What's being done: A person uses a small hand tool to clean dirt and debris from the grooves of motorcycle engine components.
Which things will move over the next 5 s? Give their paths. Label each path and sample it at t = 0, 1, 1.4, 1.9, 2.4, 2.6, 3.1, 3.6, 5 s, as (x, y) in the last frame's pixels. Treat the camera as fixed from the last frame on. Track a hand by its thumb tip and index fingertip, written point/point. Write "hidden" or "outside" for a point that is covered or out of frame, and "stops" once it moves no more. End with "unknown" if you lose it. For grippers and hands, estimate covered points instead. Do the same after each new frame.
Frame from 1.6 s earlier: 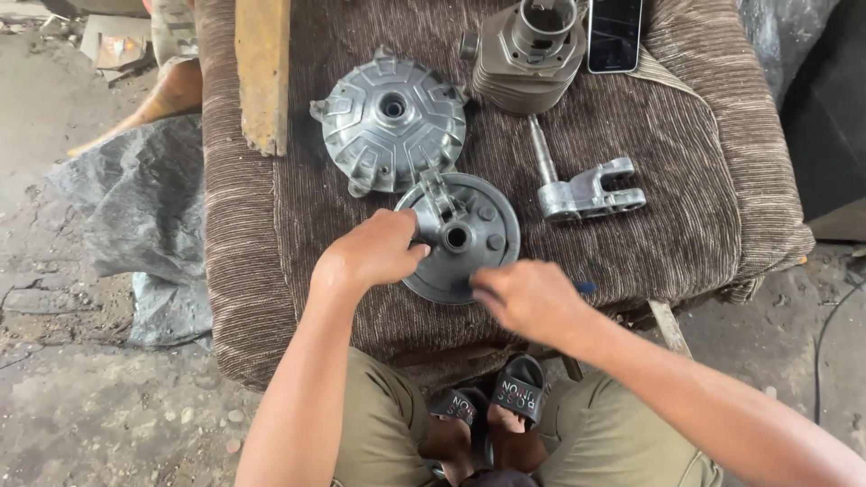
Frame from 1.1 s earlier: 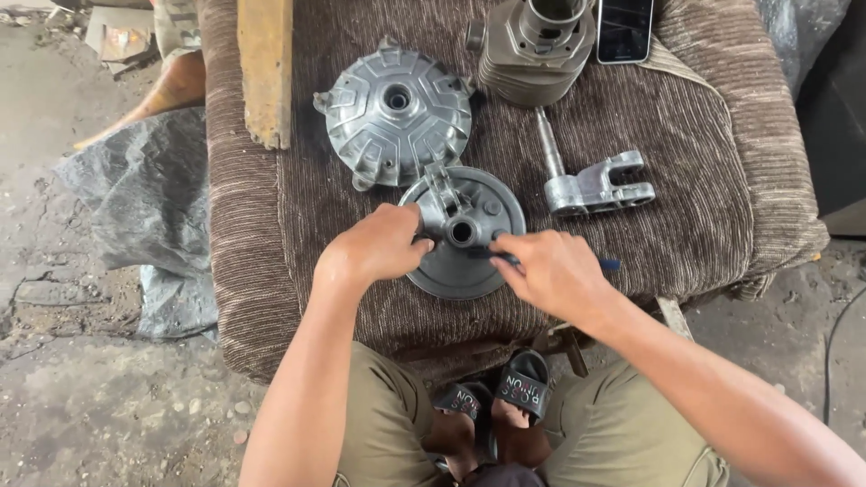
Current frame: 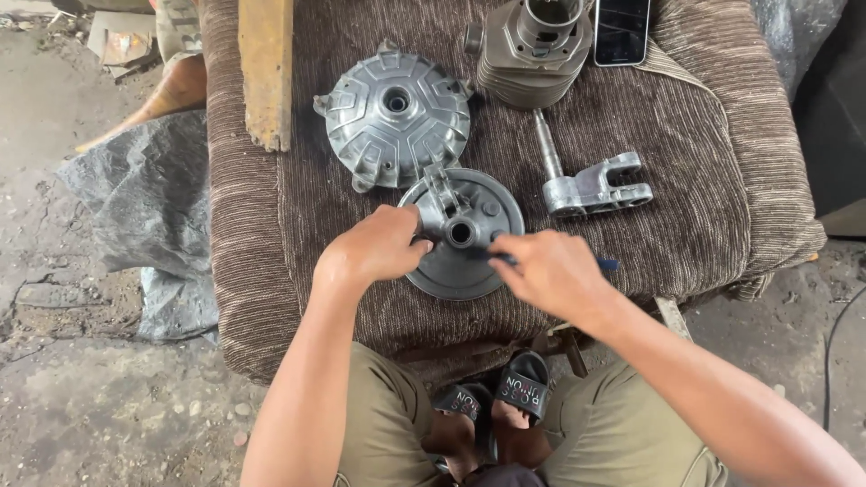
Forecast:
small blue cleaning brush: (541, 257) (541, 258) (563, 242) (557, 241) (501, 252) (494, 259) (531, 275) stops
left hand: (426, 251)/(410, 241) (424, 245)/(410, 239) (422, 244)/(409, 235) (422, 244)/(409, 232) (485, 244)/(481, 252) (476, 241)/(479, 242) (434, 227)/(431, 215) (468, 162)/(451, 158) (440, 202)/(439, 170)
right hand: (500, 262)/(494, 259) (502, 262)/(500, 259) (526, 241)/(526, 232) (522, 235)/(519, 227) (504, 252)/(501, 205) (493, 254)/(502, 204) (513, 282)/(496, 273) (495, 288)/(490, 271) (498, 282)/(503, 270)

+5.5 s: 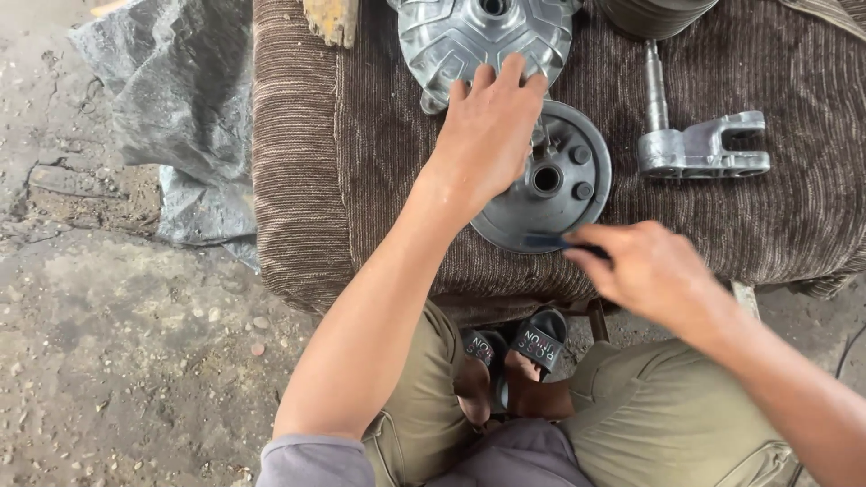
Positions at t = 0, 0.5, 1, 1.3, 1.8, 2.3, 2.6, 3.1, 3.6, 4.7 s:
small blue cleaning brush: (602, 252) (554, 250) (605, 252) (559, 252) (647, 253) (612, 250) (530, 246) (585, 269) (617, 271) (536, 288)
left hand: (495, 135)/(530, 95) (507, 140)/(533, 85) (496, 133)/(529, 100) (513, 146)/(537, 84) (502, 138)/(527, 104) (491, 131)/(523, 112) (487, 128)/(523, 111) (487, 124)/(523, 111) (490, 131)/(523, 111) (502, 137)/(527, 115)
right hand: (565, 256)/(566, 240) (518, 242)/(527, 229) (555, 248)/(560, 236) (518, 246)/(529, 234) (601, 246)/(613, 244) (561, 249)/(571, 243) (491, 228)/(512, 226) (544, 253)/(553, 250) (571, 261)/(588, 252) (528, 279)/(517, 276)

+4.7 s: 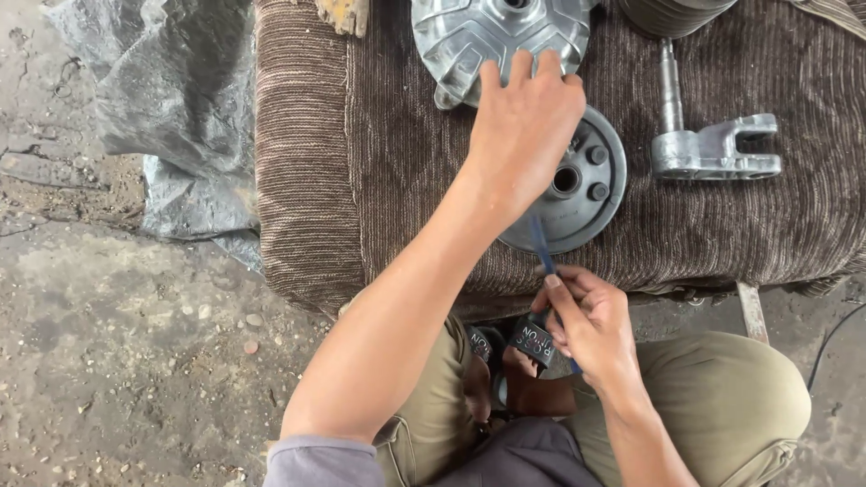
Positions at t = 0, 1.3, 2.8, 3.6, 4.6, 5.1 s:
small blue cleaning brush: (555, 289) (594, 258) (603, 251) (607, 265) (635, 229) (638, 227)
right hand: (547, 280)/(534, 276) (595, 244)/(583, 276) (607, 234)/(588, 247) (609, 251)/(587, 267) (631, 228)/(632, 197) (630, 222)/(632, 193)

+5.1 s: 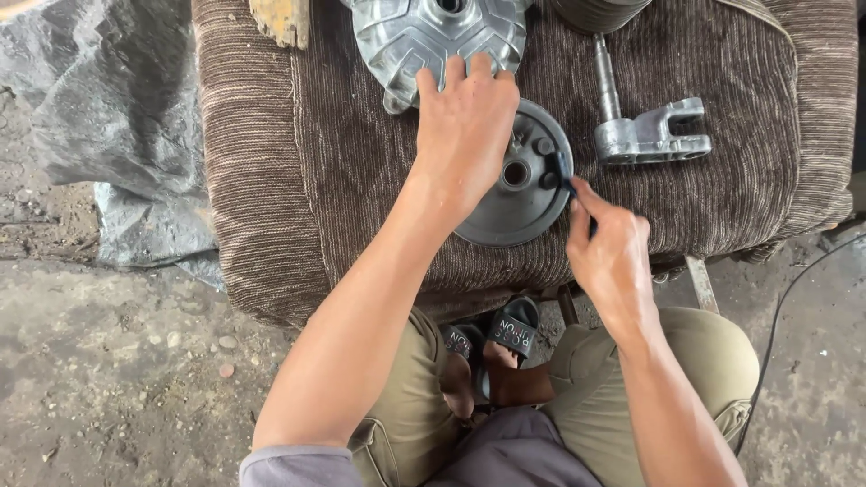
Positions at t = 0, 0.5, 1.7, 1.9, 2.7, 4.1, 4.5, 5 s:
small blue cleaning brush: (586, 214) (581, 202) (588, 224) (585, 193) (586, 201) (583, 200) (584, 205) (582, 217)
left hand: (470, 136)/(492, 114) (470, 139)/(494, 108) (461, 131)/(486, 107) (461, 125)/(486, 105) (458, 129)/(486, 106) (464, 129)/(485, 102) (477, 145)/(487, 90) (480, 146)/(483, 106)
right hand: (578, 209)/(578, 182) (582, 196)/(572, 165) (590, 216)/(581, 182) (588, 185)/(577, 154) (581, 197)/(575, 163) (589, 211)/(576, 160) (583, 208)/(572, 176) (583, 218)/(569, 190)

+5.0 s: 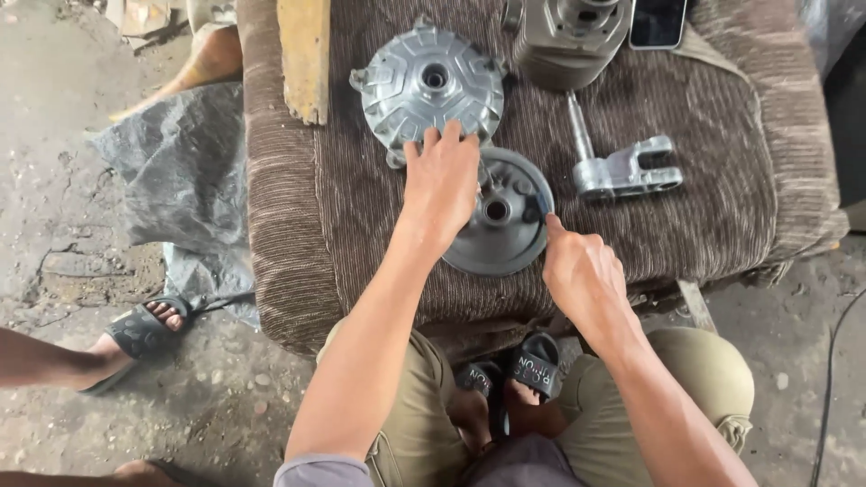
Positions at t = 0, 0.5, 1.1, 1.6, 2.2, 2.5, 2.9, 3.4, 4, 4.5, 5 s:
left hand: (469, 191)/(469, 158) (470, 192)/(471, 163) (492, 169)/(482, 129) (482, 200)/(456, 143) (484, 201)/(456, 144) (481, 202)/(455, 146) (481, 204)/(457, 146) (498, 228)/(473, 139) (495, 234)/(461, 143) stops
right hand: (561, 247)/(550, 224) (555, 231)/(545, 206) (567, 247)/(554, 236) (550, 237)/(545, 211) (551, 231)/(544, 215) (562, 232)/(551, 225) (554, 230)/(544, 215) (560, 240)/(550, 225) (560, 238)/(547, 230) (549, 230)/(541, 216) (553, 239)/(547, 226)

